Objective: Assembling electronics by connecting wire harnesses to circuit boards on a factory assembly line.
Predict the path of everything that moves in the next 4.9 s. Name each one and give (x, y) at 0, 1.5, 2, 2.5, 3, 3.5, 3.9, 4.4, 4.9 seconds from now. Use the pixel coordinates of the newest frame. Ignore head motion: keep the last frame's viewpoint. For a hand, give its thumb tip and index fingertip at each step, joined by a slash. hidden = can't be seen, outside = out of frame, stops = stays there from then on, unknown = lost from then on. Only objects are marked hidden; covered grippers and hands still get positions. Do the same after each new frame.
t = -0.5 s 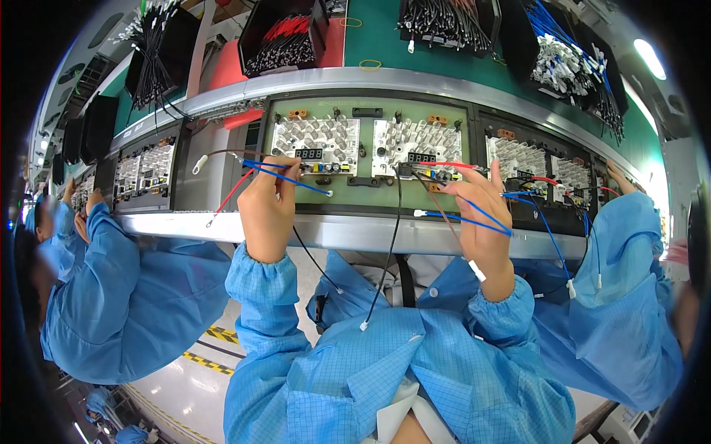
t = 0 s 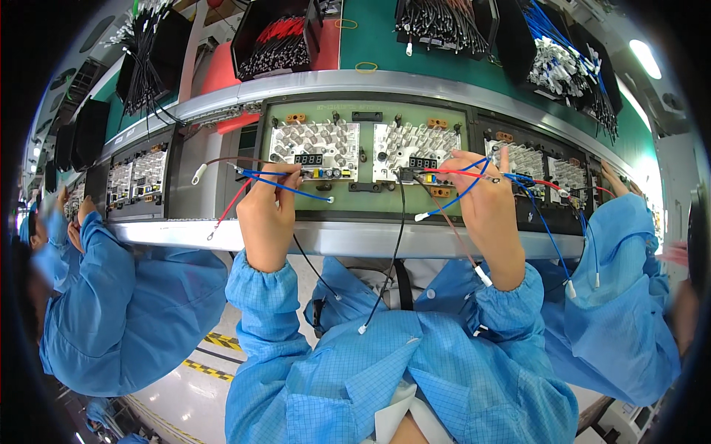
short blue wire: (472, 184) (425, 132) (429, 140) (410, 152) (432, 147) stops
left hand: (296, 175)/(293, 168) (286, 187)/(280, 161) (276, 199)/(261, 168) (267, 203)/(258, 177) (219, 226)/(233, 213) (361, 255)/(383, 188) (374, 178)/(395, 133) (323, 102)/(355, 75) (296, 131)/(307, 119)
right hand: (455, 174)/(446, 176) (450, 186)/(448, 135) (443, 189)/(439, 152) (432, 180)/(421, 149) unknown

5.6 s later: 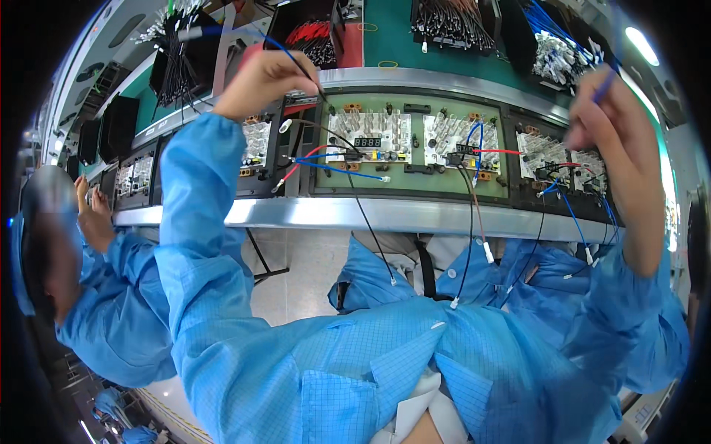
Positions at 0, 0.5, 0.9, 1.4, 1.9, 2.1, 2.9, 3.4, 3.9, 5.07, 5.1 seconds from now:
blue and black wire with white terminal: (270, 41) (354, 96) (356, 99) (365, 124) (402, 195) (403, 189) stops
blue and black wire with white terminal: (604, 87) (613, 252) (608, 246) (590, 240) (536, 194) (531, 185) (527, 177) (520, 176) (512, 201) (509, 205) (509, 205)
left hand: (313, 90)/(313, 88) (366, 146)/(369, 138) (370, 148)/(371, 140) (371, 155)/(374, 144) (367, 160)/(370, 149) (356, 142)/(359, 132) (220, 118)/(222, 113) (152, 74)/(155, 67) (180, 70)/(165, 66) (192, 95)/(184, 106) (189, 94)/(183, 104)
right hand: (583, 104)/(575, 113) (596, 241)/(594, 236) (588, 235)/(587, 229) (570, 226)/(571, 220) (510, 177)/(505, 169) (502, 173)/(497, 164) (498, 166)/(495, 163) (499, 166)/(497, 162) (504, 178)/(501, 163) (658, 280)/(665, 254) (658, 281)/(664, 255)

